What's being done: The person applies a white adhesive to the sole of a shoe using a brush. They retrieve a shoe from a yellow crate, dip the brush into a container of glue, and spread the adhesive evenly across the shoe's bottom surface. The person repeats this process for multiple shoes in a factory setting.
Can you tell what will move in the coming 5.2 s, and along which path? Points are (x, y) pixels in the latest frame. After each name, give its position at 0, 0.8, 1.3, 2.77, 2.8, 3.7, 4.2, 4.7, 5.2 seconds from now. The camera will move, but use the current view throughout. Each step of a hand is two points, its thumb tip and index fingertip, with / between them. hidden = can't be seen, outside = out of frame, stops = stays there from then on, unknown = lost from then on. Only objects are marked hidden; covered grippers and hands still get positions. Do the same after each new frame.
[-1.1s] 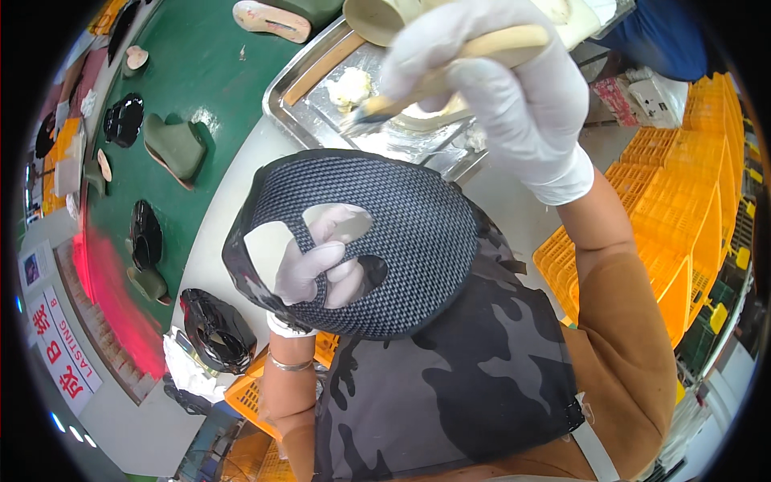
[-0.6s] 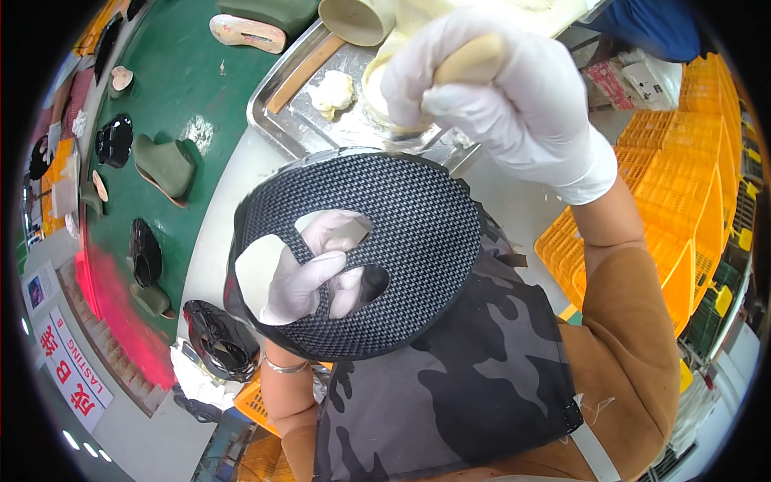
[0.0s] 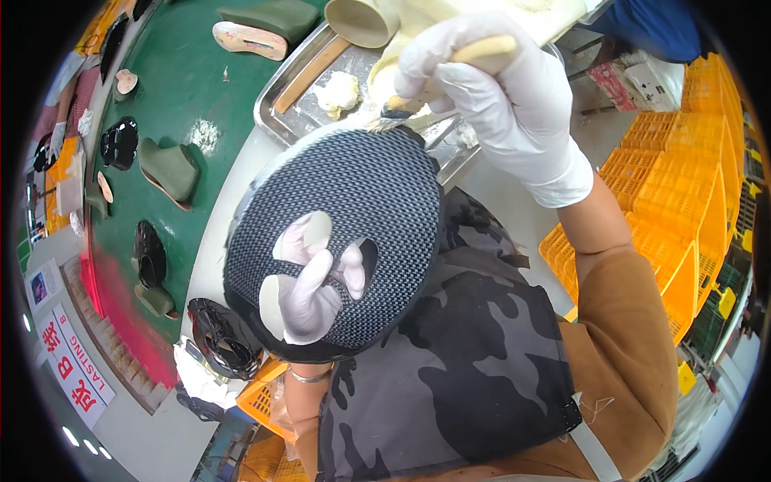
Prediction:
wooden-handled glue brush: (443, 75) (475, 116) (467, 127) (427, 233) (429, 230) outside (471, 5) (467, 2) outside
glossy black shoe upper with patterned lining: (335, 241) (304, 215) (277, 205) (228, 297) (227, 294) (210, 141) (177, 151) (163, 178) (163, 178)
left hand: (322, 253)/(318, 211) (306, 249)/(272, 210) (292, 236)/(248, 202) (280, 284)/(246, 282) (275, 291)/(241, 278) (191, 167)/(173, 141) (162, 159)/(155, 142) (141, 259)/(125, 243) (225, 344)/(214, 339)
right hand: (453, 74)/(440, 53) (512, 61)/(488, 56) (486, 73)/(470, 64) (457, 158)/(425, 157) (446, 173)/(423, 165) outside outside outside outside

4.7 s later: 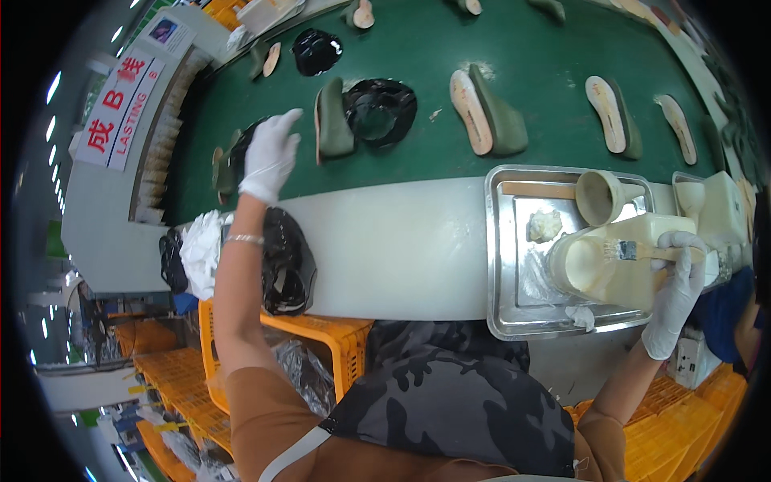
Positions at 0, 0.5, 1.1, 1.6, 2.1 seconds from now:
wooden-handled glue brush: (651, 253) (652, 246) (658, 243) (616, 280) (598, 292)
glossy black shoe upper with patterned lining: (284, 259) (284, 259) (273, 272) (274, 246) (417, 254)
left hand: (293, 139)/(298, 115) (276, 269)/(270, 255) (248, 290)/(250, 276) (243, 262)/(221, 247) (402, 262)/(416, 259)
right hand: (684, 247)/(676, 237) (684, 239)/(676, 228) (688, 238)/(679, 226) (629, 279)/(630, 270) (602, 297)/(604, 286)

